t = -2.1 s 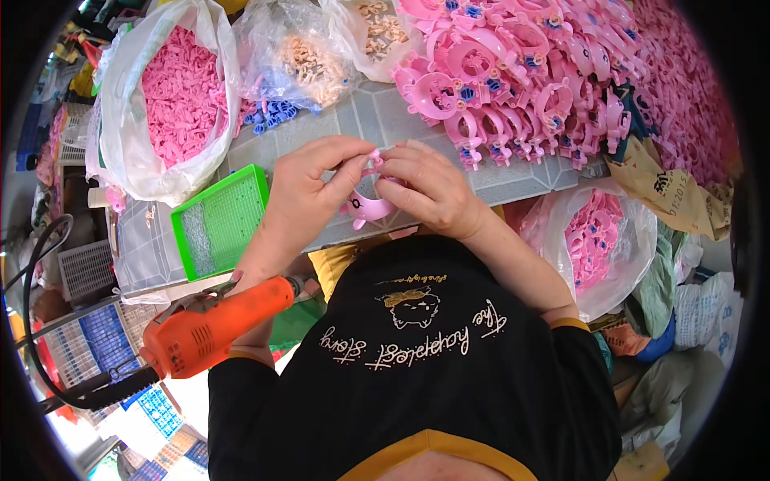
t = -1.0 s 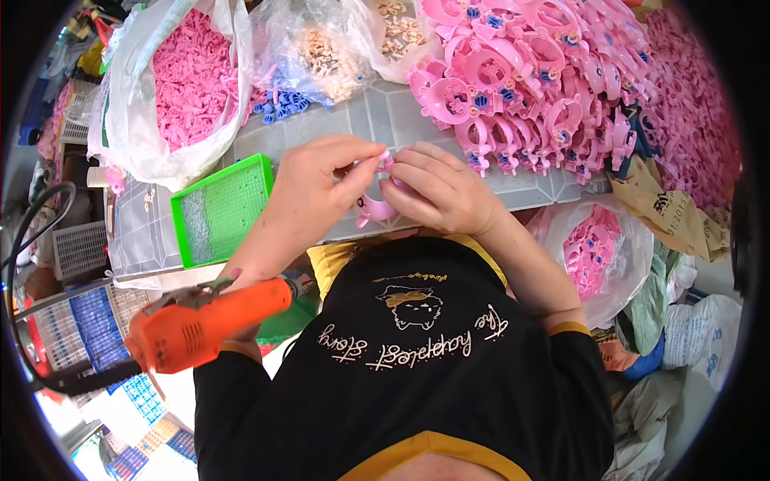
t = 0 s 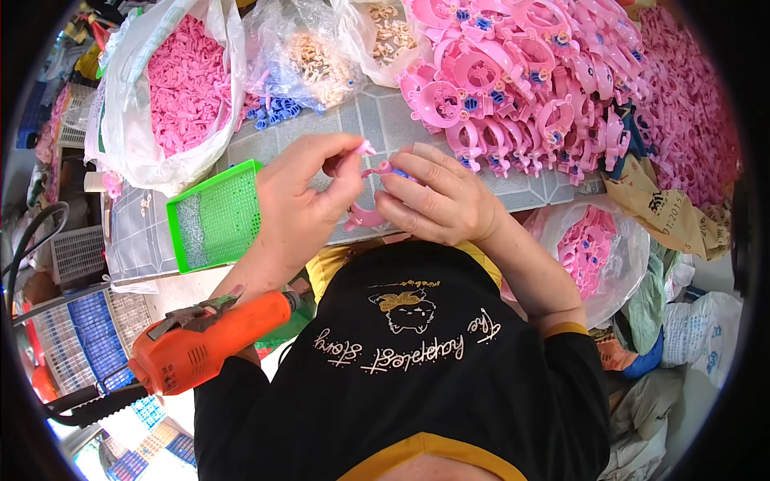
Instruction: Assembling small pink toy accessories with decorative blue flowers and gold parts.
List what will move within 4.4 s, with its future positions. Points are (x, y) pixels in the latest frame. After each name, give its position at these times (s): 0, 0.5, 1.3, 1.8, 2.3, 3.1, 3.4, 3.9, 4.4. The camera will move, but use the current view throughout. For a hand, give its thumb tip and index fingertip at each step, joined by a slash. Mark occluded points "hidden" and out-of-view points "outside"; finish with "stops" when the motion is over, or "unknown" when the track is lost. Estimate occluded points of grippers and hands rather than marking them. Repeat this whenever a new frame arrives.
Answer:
pink plastic toy ring: (368, 201) (370, 208) (360, 197) (350, 139) (356, 134) (347, 150) (344, 155) (346, 173) (349, 176)
small pink plastic clip: (366, 148) (380, 159) hidden hidden hidden hidden hidden hidden hidden
small pink plastic clip: hidden hidden hidden hidden hidden (298, 99) (341, 124) (358, 150) (357, 151)
left hand: (355, 164)/(356, 143) (367, 171)/(373, 153) (366, 165)/(362, 157) (241, 105)/(246, 96) (257, 99)/(260, 94) (293, 106)/(295, 91) (332, 128)/(339, 118) (344, 152)/(349, 143) (348, 161)/(351, 150)
right hand: (397, 208)/(387, 197) (397, 208)/(389, 198) (392, 197)/(375, 181) (368, 146)/(356, 130) (376, 140)/(362, 127) (368, 158)/(358, 136) (369, 167)/(362, 147) (367, 179)/(351, 168) (370, 180)/(352, 168)

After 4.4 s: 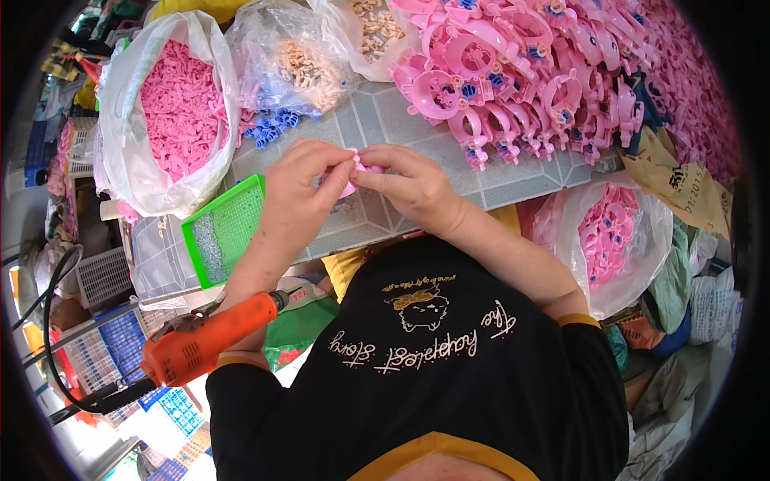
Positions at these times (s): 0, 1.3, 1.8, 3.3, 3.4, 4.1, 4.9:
pink plastic toy ring: (350, 182) outside hidden hidden hidden hidden hidden
blue plastic flower: hidden hidden hidden (313, 136) (318, 141) (366, 145) (357, 156)
left hand: (347, 166)/(348, 154) (324, 153)/(326, 145) (321, 154)/(324, 146) (306, 138)/(309, 122) (313, 144)/(315, 127) (354, 142)/(343, 123) (353, 162)/(347, 145)
right hand: (373, 182)/(352, 172) outside (670, 54)/(673, 52) (368, 161)/(362, 137) (369, 159)/(363, 135) (371, 151)/(367, 124) (360, 161)/(354, 136)

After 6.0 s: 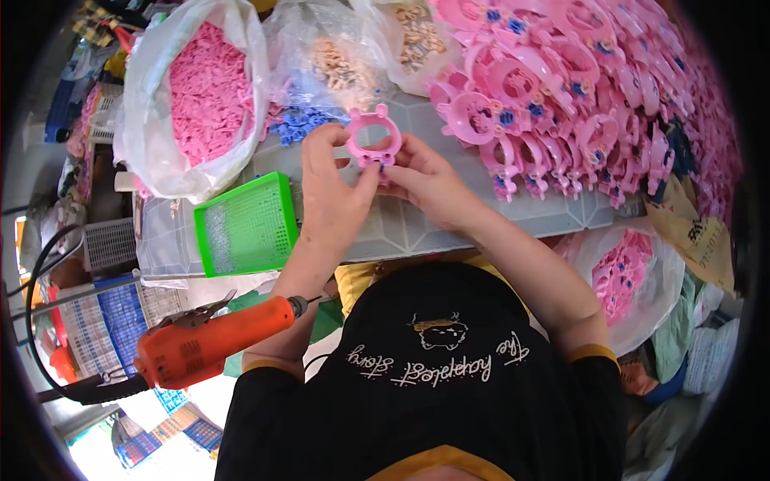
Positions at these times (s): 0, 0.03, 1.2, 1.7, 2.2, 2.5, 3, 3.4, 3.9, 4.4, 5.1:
pink plastic toy ring: (374, 139) (377, 136) (373, 135) (373, 135) (373, 129) (377, 124) (376, 121) (375, 123) (376, 124) (377, 120) (368, 135)
blue plastic flower: (380, 167) (382, 165) (384, 160) (384, 160) (384, 157) (388, 149) (384, 150) (383, 150) (383, 151) (383, 147) (379, 154)
small beige ornament: hidden hidden hidden hidden hidden (321, 60) (372, 142) (370, 145) (373, 144) (377, 140) hidden
left hand: (366, 160)/(342, 134) (364, 158)/(342, 133) (238, 123)/(230, 114) (283, 101)/(284, 91) (328, 74)/(331, 67) (324, 67)/(327, 54) (366, 153)/(361, 141) (367, 155)/(364, 141) (367, 151)/(367, 139) (369, 151)/(372, 140) (404, 53)/(414, 43)
right hand: (385, 165)/(373, 140) (388, 163)/(376, 139) (395, 151)/(378, 146) (395, 151)/(380, 142) (394, 148)/(379, 138) (398, 141)/(379, 132) (398, 143)/(381, 133) (393, 149)/(380, 136) (394, 148)/(381, 134) (393, 148)/(383, 131) (390, 140)/(373, 140)

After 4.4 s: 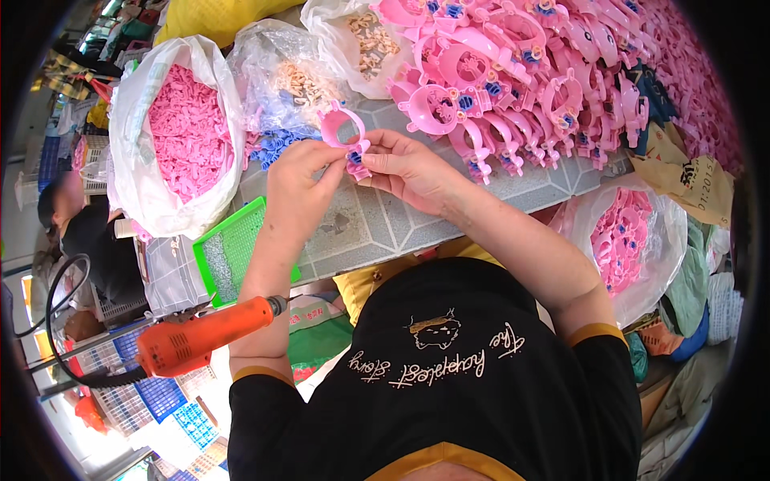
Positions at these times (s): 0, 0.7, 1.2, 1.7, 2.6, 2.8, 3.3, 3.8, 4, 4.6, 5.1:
pink plastic toy ring: (344, 133) (340, 150) (347, 157) (348, 153) (341, 135) (343, 142) (358, 163) (352, 167) (349, 165) (366, 164) (384, 167)
blue plastic flower: (355, 158) (353, 165) (360, 170) (359, 168) (357, 154) (359, 157) (362, 169) (360, 176) (364, 182) (381, 195) (397, 202)
left hand: (342, 165)/(342, 154) (361, 64)/(369, 52) (360, 81)/(363, 69) (332, 149)/(335, 138) (320, 156)/(320, 143) (329, 157)/(328, 146) (344, 165)/(346, 154) (348, 176)/(351, 162) (345, 177)/(347, 160) (204, 169)/(204, 169) (202, 161)/(202, 157)
right hand: (364, 157)/(353, 143) (361, 150)/(346, 153) (364, 160)/(349, 160) (365, 155)/(349, 156) (374, 150)/(353, 152) (372, 140)/(349, 145) (373, 146)/(348, 155) (367, 153)/(351, 162) (366, 169)/(350, 168) (376, 175)/(368, 173) (391, 181)/(383, 172)

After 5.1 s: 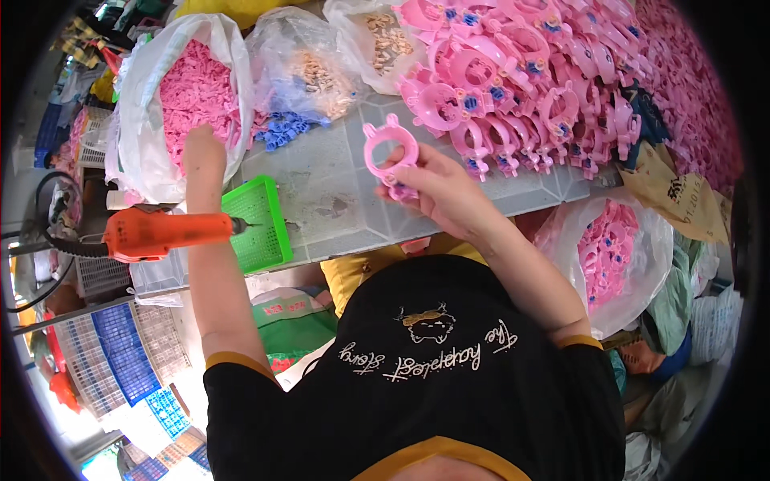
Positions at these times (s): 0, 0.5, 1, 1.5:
pink plastic toy ring: (391, 153) (401, 175) (392, 197) (389, 203)
small pink plastic clip: hidden (257, 108) (393, 149) (400, 154)
left hand: (209, 134)/(209, 131) (258, 114)/(262, 104) (375, 154)/(383, 139) (385, 162)/(390, 146)
right hand: (397, 166)/(389, 158) (402, 199)/(404, 167) (418, 193)/(410, 183) (412, 198)/(406, 185)

